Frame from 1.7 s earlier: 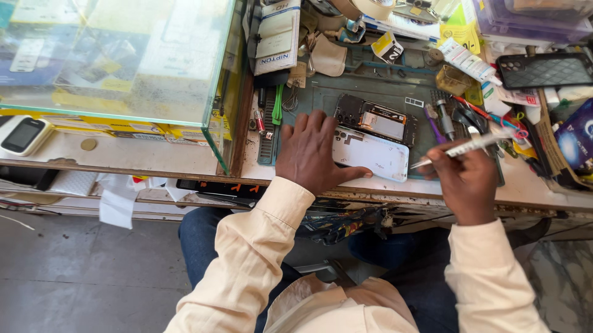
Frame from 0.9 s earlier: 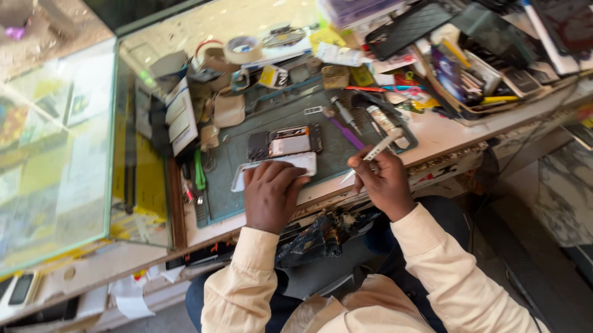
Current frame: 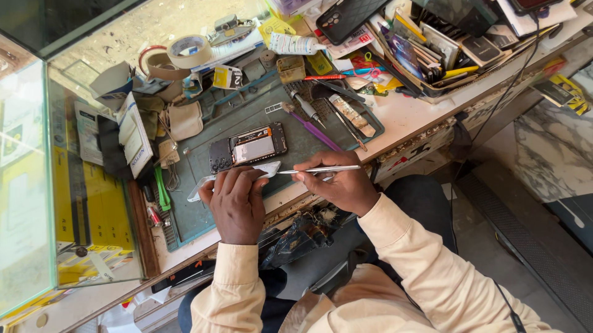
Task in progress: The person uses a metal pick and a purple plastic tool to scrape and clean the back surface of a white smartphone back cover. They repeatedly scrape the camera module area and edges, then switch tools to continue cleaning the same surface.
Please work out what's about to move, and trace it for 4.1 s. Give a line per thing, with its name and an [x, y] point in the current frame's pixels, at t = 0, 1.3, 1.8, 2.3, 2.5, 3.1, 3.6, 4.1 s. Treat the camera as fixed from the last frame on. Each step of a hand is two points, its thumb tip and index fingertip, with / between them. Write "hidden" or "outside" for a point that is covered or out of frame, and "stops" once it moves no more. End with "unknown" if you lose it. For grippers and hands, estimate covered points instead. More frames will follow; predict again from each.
purple toothbrush: [312, 129] [312, 129] [312, 122] [315, 115] [314, 156] [310, 178] [302, 174] [295, 182]
metal tweezers: [320, 169] [362, 129] [348, 125] [334, 120] [328, 119] stops
right hand: [302, 177]/[298, 170] [328, 125]/[340, 130] [318, 131]/[332, 125] [327, 132]/[332, 128] [331, 165]/[323, 159] [318, 191]/[307, 156] [308, 195]/[296, 163] [301, 197]/[290, 166]

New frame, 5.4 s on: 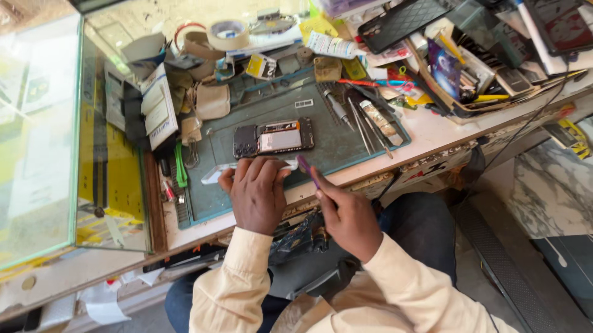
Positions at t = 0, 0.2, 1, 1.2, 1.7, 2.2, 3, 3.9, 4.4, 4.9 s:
right hand: [318, 195]/[312, 165] [320, 197]/[313, 167] [321, 195]/[314, 163] [321, 196]/[313, 164] [320, 198]/[314, 168] [321, 194]/[314, 166] [321, 200]/[315, 173] [319, 200]/[313, 174] [321, 194]/[315, 168] [324, 184]/[320, 158]

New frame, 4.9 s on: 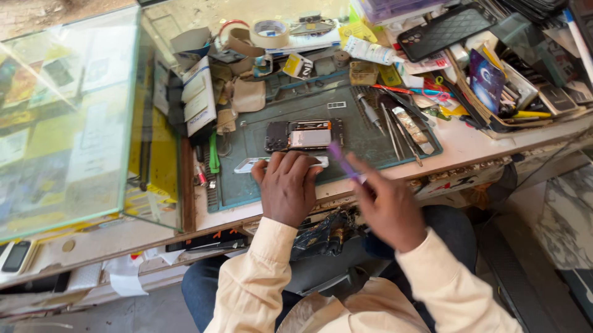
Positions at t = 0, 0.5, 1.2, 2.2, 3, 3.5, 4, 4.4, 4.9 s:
white phone back cover: [281, 165] [284, 167] [292, 169] [295, 168] [291, 168] [292, 168] [289, 168] stops
purple toothbrush: [350, 168] [351, 137] [321, 139] stops
thin metal pick: [407, 141] [407, 141] [407, 141] [430, 127] [356, 144] [335, 107] [324, 157] [317, 168] [313, 168]
left hand: [318, 167]/[314, 166] [321, 174]/[317, 170] [329, 187]/[320, 177] [331, 188]/[320, 179] [307, 189]/[291, 178] [317, 200]/[294, 182] [317, 195]/[291, 175] [315, 193]/[289, 172] [313, 189]/[290, 173]
right hand: [353, 183]/[351, 157] [359, 143]/[363, 127] [407, 118]/[407, 107] [453, 134]/[456, 129] [346, 140]/[343, 136] [318, 139]/[321, 131] [300, 161]/[300, 155] [297, 166]/[298, 157] [295, 166]/[295, 157]

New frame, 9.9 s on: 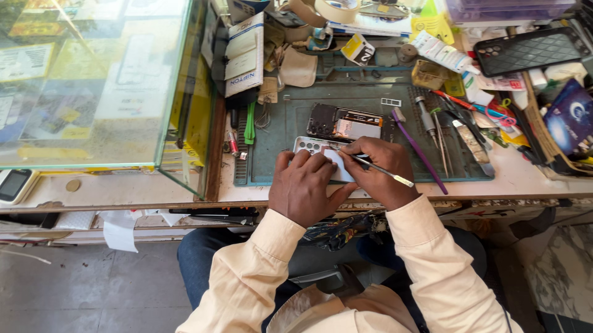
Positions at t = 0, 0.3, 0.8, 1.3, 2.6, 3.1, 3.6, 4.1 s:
thin metal pick: [371, 166] [370, 165] [391, 160] [391, 165] [372, 168] stops
left hand: [353, 187]/[331, 173] [354, 188]/[330, 173] [355, 182]/[330, 157] [348, 170]/[310, 128] [360, 199]/[326, 139] [356, 193]/[326, 141] stops
right hand: [341, 155]/[348, 151] [343, 156]/[348, 151] [361, 142]/[363, 138] [359, 144]/[358, 142] [344, 159]/[346, 153] stops

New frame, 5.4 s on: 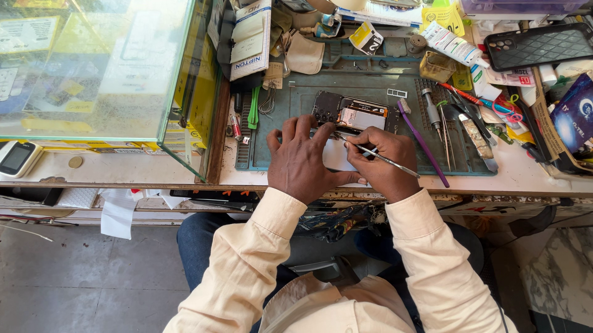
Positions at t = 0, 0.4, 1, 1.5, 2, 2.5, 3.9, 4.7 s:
thin metal pick: [378, 156] [378, 157] [377, 156] [377, 156] [378, 157] [377, 156] [385, 155] [398, 124]
right hand: [346, 144]/[353, 141] [347, 145]/[353, 141] [346, 145]/[352, 140] [347, 145]/[352, 140] [347, 145]/[352, 140] [347, 145]/[352, 140] [349, 145]/[353, 141] [368, 129]/[386, 106]

